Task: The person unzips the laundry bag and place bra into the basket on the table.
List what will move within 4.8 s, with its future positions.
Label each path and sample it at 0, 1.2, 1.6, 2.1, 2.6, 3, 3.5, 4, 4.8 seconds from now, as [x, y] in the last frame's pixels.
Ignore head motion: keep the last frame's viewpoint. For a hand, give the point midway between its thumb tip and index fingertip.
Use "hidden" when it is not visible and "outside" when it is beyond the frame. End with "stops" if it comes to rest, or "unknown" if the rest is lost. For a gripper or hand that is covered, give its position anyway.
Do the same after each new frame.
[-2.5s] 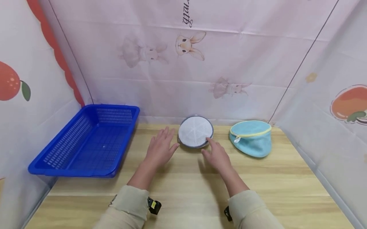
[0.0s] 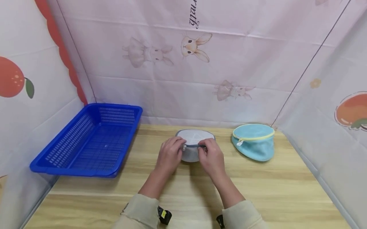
white mesh laundry bag with gray zipper: [194, 145] [191, 149] [190, 148] [189, 150] [189, 150] [188, 148] [186, 149] [190, 147] [187, 148]
left hand: [181, 145] [187, 154] [190, 156] [187, 156] [184, 153] [189, 156] [181, 153] [186, 155] [180, 155]
right hand: [196, 146] [189, 157] [190, 155] [195, 150] [190, 154] [193, 156] [197, 154] [190, 157] [195, 154]

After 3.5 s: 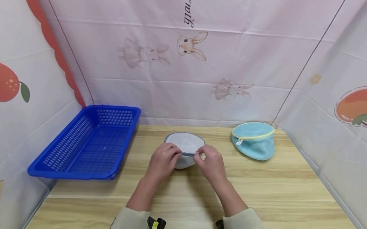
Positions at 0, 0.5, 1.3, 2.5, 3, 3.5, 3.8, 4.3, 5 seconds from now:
right hand: [195, 154] [188, 157] [193, 155] [191, 155] [188, 156] [185, 158] [190, 157] [191, 157] [193, 157]

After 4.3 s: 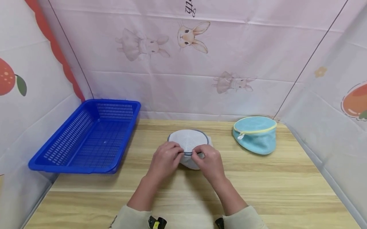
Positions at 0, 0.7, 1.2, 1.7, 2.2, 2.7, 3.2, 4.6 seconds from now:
white mesh laundry bag with gray zipper: [189, 148] [188, 150] [187, 152] [186, 153] stops

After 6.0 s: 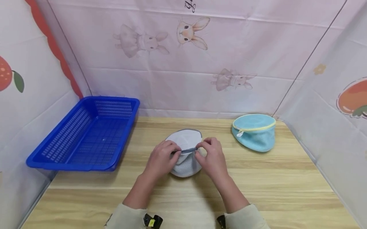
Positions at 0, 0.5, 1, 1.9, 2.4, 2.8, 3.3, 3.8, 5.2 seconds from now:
white mesh laundry bag with gray zipper: [184, 153] [183, 153] [181, 156] [176, 155] [176, 154] [177, 156] [177, 156] [179, 156] [180, 151]
black bra: hidden hidden hidden [174, 145] [174, 145] [174, 145] [179, 148] [181, 145] [121, 117]
left hand: [178, 152] [178, 151] [179, 151] [179, 154] [180, 155] [172, 150] [174, 150] [173, 145] [107, 111]
right hand: [194, 150] [190, 145] [186, 152] [196, 147] [186, 162] [186, 163] [186, 164] [188, 160] [196, 153]

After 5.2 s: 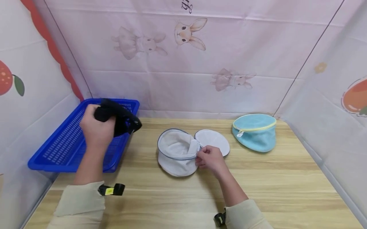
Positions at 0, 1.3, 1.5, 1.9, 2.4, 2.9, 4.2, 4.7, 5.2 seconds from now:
white mesh laundry bag with gray zipper: [179, 152] [178, 152] [177, 151] [175, 148] [174, 147] [152, 130] [148, 127] stops
black bra: [118, 118] [103, 150] [104, 151] [95, 152] stops
teal laundry bag with yellow zipper: [255, 132] [255, 132] [255, 132] [255, 132] [255, 132] [255, 132] [243, 136] [216, 143] [201, 146]
left hand: [106, 112] [97, 145] [102, 137] [155, 139] [176, 163] [155, 144] [166, 140] [176, 145] [184, 151]
right hand: [195, 154] [194, 155] [192, 155] [188, 155] [200, 152] [223, 137] [235, 140] [212, 148] [199, 152]

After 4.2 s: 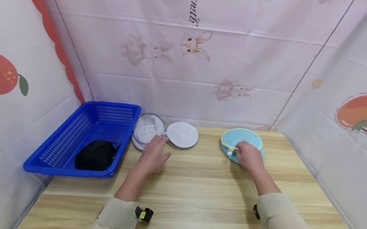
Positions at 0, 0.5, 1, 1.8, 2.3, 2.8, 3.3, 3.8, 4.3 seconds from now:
teal laundry bag with yellow zipper: [243, 145] [217, 151] [202, 154] [195, 155] [195, 156] [195, 158] stops
left hand: [167, 146] [177, 151] [185, 158] [185, 160] [186, 159] [187, 161] [189, 162] [187, 161] [190, 158]
right hand: [234, 149] [212, 156] [199, 159] [193, 160] [189, 161] [186, 159] [190, 158] [194, 154] [196, 154]

